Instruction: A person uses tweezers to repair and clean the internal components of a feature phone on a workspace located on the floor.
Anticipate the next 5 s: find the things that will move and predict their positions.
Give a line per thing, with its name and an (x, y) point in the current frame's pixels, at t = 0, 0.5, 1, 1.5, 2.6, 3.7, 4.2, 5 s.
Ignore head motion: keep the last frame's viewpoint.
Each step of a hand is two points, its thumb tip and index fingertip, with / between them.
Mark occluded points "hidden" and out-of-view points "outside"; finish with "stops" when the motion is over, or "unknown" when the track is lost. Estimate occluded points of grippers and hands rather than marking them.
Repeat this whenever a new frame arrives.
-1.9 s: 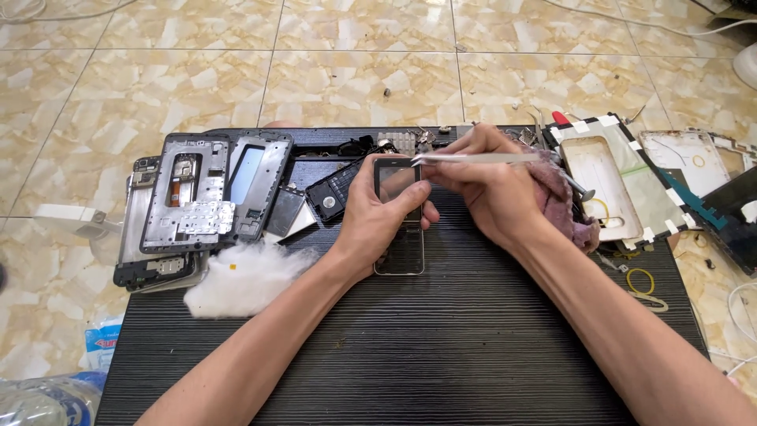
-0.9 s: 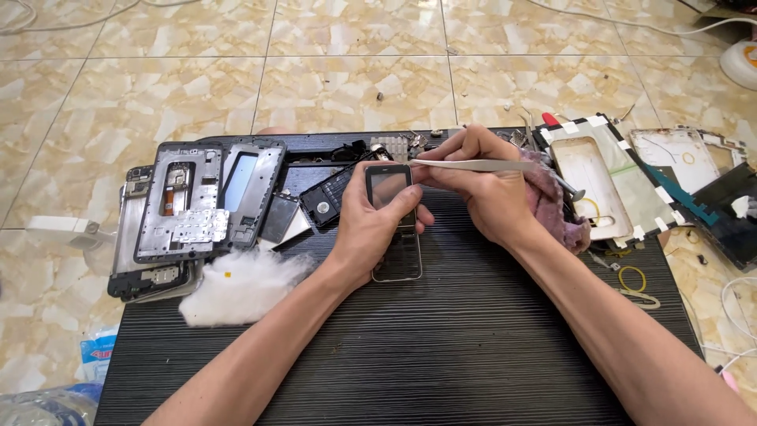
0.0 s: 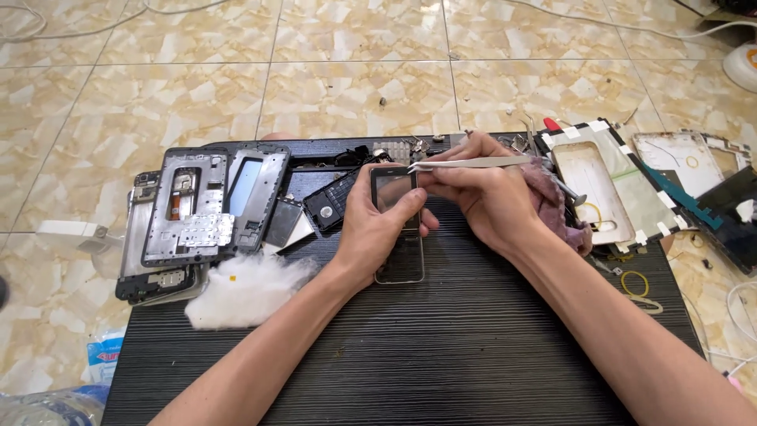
black feature phone front housing: (397, 225) (375, 195) (378, 171) (341, 162) (381, 215) (350, 199) stops
metal tweezers: (473, 163) (488, 155) (501, 147) (492, 148) (400, 216) (369, 192) (366, 195) (362, 191)
pink cleaning cloth: (556, 211) (556, 211) (556, 211) (556, 211) (537, 202) (468, 296) (535, 230) (509, 235)
left hand: (419, 192)/(402, 174) (370, 156)/(362, 147) (373, 134)/(366, 115) (326, 125)/(320, 111) (390, 170)/(390, 169) (351, 156)/(369, 159) (342, 153)/(337, 157) (337, 153)/(346, 159)
right hand: (438, 170)/(461, 166) (457, 136)/(450, 129) (476, 122)/(458, 116) (469, 136)/(437, 124) (500, 204)/(499, 163) (381, 293)/(362, 265) (470, 202)/(457, 179) (426, 218)/(418, 183)

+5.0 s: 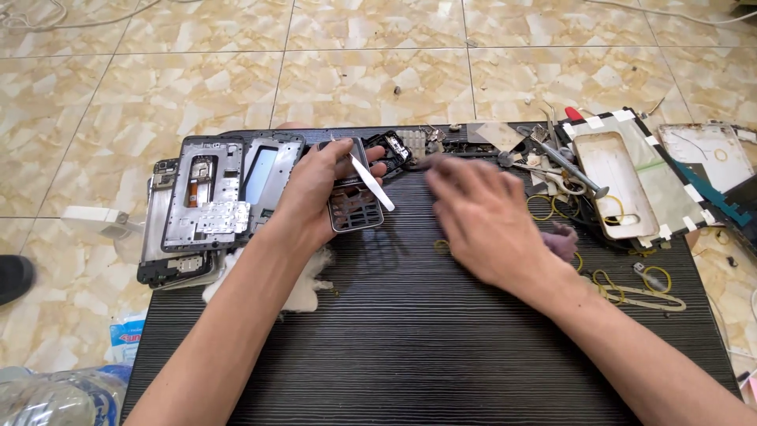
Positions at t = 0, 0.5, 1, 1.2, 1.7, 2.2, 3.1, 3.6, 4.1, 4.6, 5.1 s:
black feature phone front housing: (352, 189) (349, 185) (348, 187) (349, 189) (342, 192) (341, 186) (341, 187) (404, 221) (415, 210) (418, 178) (429, 188)
metal tweezers: (370, 181) (367, 179) (366, 181) (366, 184) (334, 198) (355, 191) (357, 189) (418, 227) (430, 215) (432, 179) (444, 191)
pink cleaning cloth: (520, 225) (454, 311) (528, 229) (458, 276) (460, 261) (471, 247) (549, 226) (556, 213) (551, 218) stops
yellow rubber band: (447, 247) (512, 180) (512, 180) (512, 180) (512, 180) (512, 180) hidden hidden hidden hidden hidden
left hand: (345, 142)/(353, 148) (343, 141)/(360, 144) (338, 140)/(335, 146) (342, 146)/(352, 148) (350, 148)/(353, 150) (352, 148)/(346, 142) (348, 145)/(337, 141) (422, 180)/(422, 176) (423, 171)/(421, 168) (415, 128)/(417, 127) (437, 141)/(439, 137)
right hand: (435, 209)/(427, 172) (376, 358)/(347, 322) (463, 207)/(430, 185) (382, 287)/(353, 253) (388, 272)/(362, 241) (402, 241)/(386, 217) (476, 187)/(460, 156) (493, 185)/(479, 165) (461, 186)/(441, 168) (448, 197)/(420, 191) (496, 173)/(457, 170)

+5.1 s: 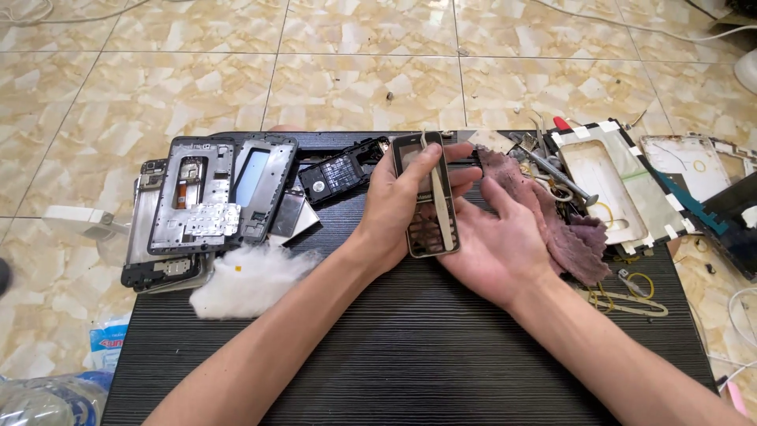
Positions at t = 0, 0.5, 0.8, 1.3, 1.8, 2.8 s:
black feature phone front housing: (425, 194) (386, 169) (401, 173) (415, 174) (402, 194) (414, 207)
metal tweezers: (439, 198) (397, 172) (412, 176) (428, 178) (413, 197) (451, 192)
left hand: (434, 149)/(435, 144) (389, 123)/(394, 120) (413, 127)/(419, 127) (433, 131)/(443, 133) (417, 154)/(429, 151) (403, 149)/(419, 157)
right hand: (489, 182)/(452, 178) (442, 233)/(416, 230) (358, 361)/(340, 288) outside/(299, 414) (417, 284)/(404, 277) (451, 170)/(452, 173)

